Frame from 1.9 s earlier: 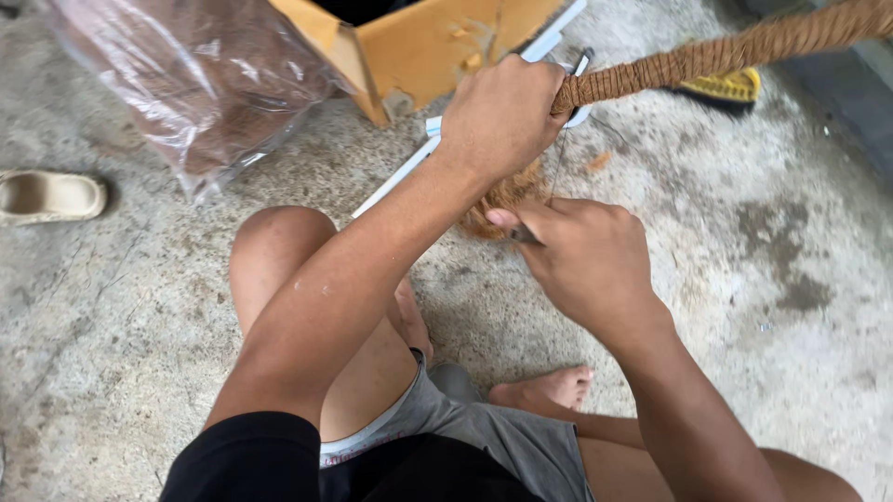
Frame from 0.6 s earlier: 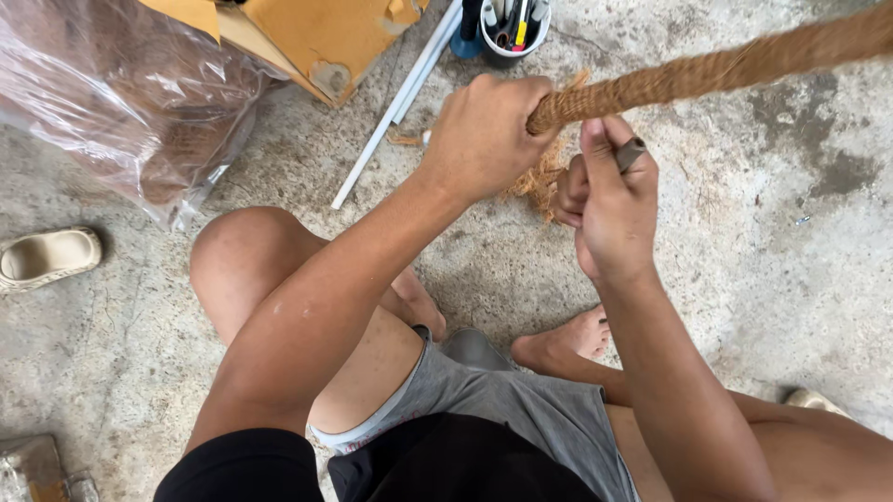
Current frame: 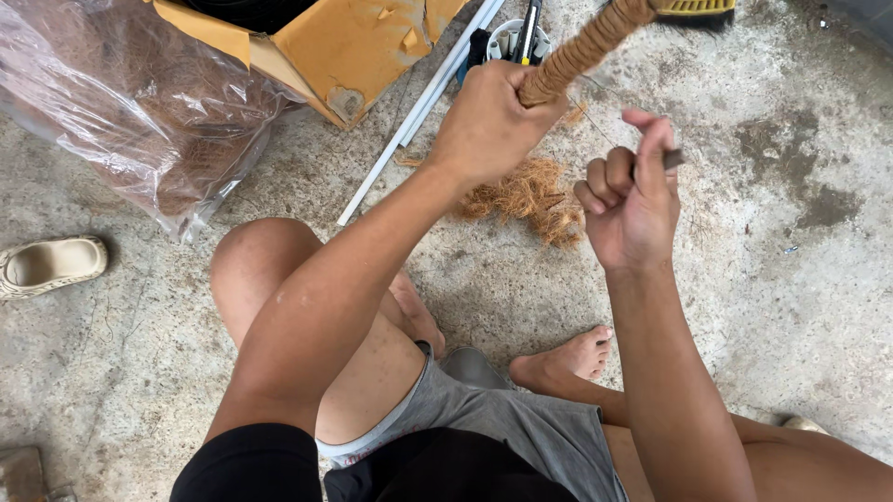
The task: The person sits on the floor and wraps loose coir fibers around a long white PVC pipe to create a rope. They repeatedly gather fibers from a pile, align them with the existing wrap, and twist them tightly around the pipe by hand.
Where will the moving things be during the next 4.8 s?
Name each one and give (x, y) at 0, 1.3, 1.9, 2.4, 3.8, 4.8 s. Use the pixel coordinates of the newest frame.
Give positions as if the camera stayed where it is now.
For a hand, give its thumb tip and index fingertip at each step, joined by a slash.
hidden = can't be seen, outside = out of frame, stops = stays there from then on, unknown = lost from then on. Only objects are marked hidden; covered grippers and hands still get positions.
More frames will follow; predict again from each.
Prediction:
coir-wrapped PVC pipe: (586, 49) (698, 222) (620, 104) (581, 54) (667, 148) (647, 117)
small dark thread spool tube: (670, 160) (640, 153) (698, 143) (624, 195) (627, 198) (608, 195)
left hand: (568, 116)/(558, 130) (597, 243)/(567, 248) (605, 189)/(582, 182) (553, 100)/(536, 107) (578, 211)/(573, 213) (565, 216)/(559, 203)
right hand: (666, 132)/(624, 143) (606, 156)/(616, 190) (674, 126)/(635, 157) (599, 159)/(577, 184) (597, 194)/(586, 203) (560, 187)/(581, 221)

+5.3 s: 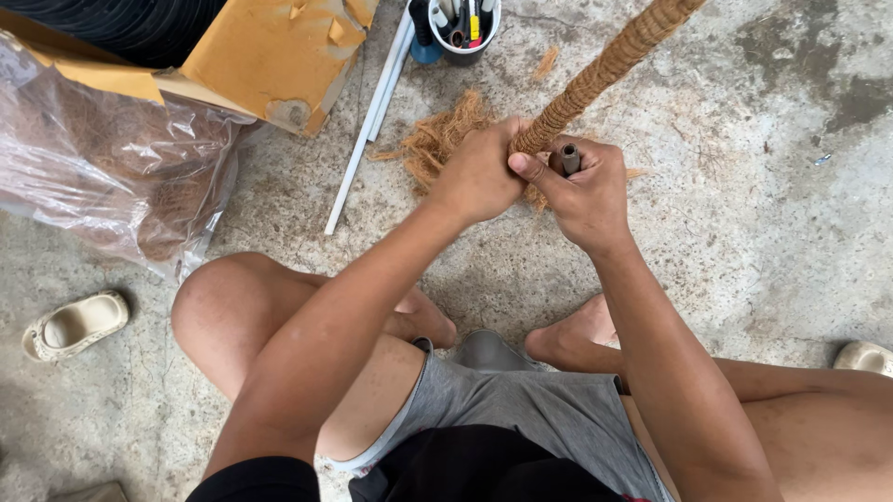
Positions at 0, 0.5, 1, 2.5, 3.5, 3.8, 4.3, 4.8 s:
coir-wrapped PVC pipe: (607, 67) (622, 69) (527, 45) (671, 248) (649, 50) (649, 146) (648, 299) (611, 51)
small dark thread spool tube: (569, 159) (586, 147) (640, 134) (584, 178) (501, 237) (523, 150) (573, 141) (581, 158)
left hand: (532, 169)/(526, 147) (541, 141)/(533, 157) (529, 100)/(513, 142) (520, 170)/(509, 161) (510, 117)/(493, 115) (517, 163)/(503, 176) (511, 217)/(506, 218) (519, 137)/(511, 145)
right hand: (519, 157)/(554, 188) (529, 134)/(554, 163) (605, 104)/(580, 157) (569, 197)/(571, 229) (468, 233)/(512, 247) (502, 157)/(544, 158) (538, 150)/(583, 183) (575, 142)/(541, 151)

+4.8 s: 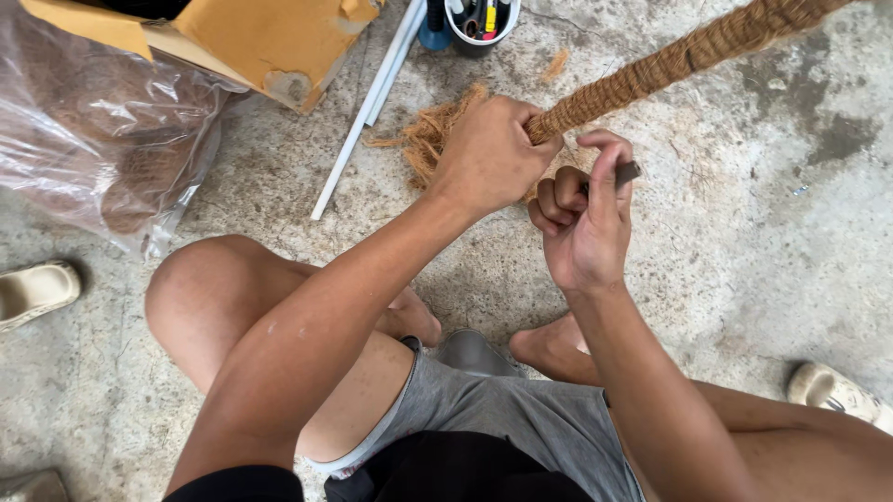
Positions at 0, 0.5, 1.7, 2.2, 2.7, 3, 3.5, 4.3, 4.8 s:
coir-wrapped PVC pipe: (663, 68) (679, 53) (683, 275) (666, 86) (600, 32) (579, 20) (835, 253) (678, 338) outside
small dark thread spool tube: (624, 174) (503, 239) (578, 191) (614, 164) (650, 148) (597, 211) (547, 176) (581, 211) (733, 116)
left hand: (556, 145)/(544, 152) (526, 110)/(526, 106) (546, 214)/(530, 218) (545, 140)/(538, 153) (549, 110)/(527, 141) (540, 93)/(530, 116) (543, 189)/(529, 196) (537, 239)/(544, 232) (660, 93)/(630, 114)
right hand: (620, 158)/(582, 163) (484, 236)/(521, 244) (550, 194)/(551, 207) (591, 147)/(573, 183) (632, 138)/(603, 155) (544, 200)/(568, 233) (537, 188)/(582, 198) (556, 218)/(563, 241) (673, 103)/(661, 92)

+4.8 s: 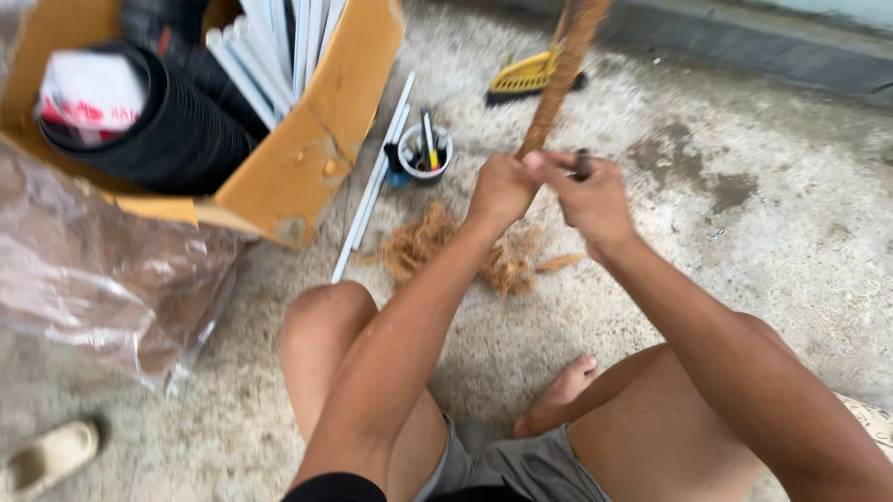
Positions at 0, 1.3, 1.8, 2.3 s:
coir-wrapped PVC pipe: (564, 74) (859, 106) (861, 76) outside
small dark thread spool tube: (582, 166) (853, 167) (821, 147) (826, 188)
left hand: (544, 168)/(533, 186) (414, 261)/(443, 273) (498, 252)/(521, 254) (553, 263)/(548, 255)
right hand: (541, 164)/(539, 164) (828, 155)/(782, 130) (799, 125)/(781, 112) (810, 164)/(800, 164)

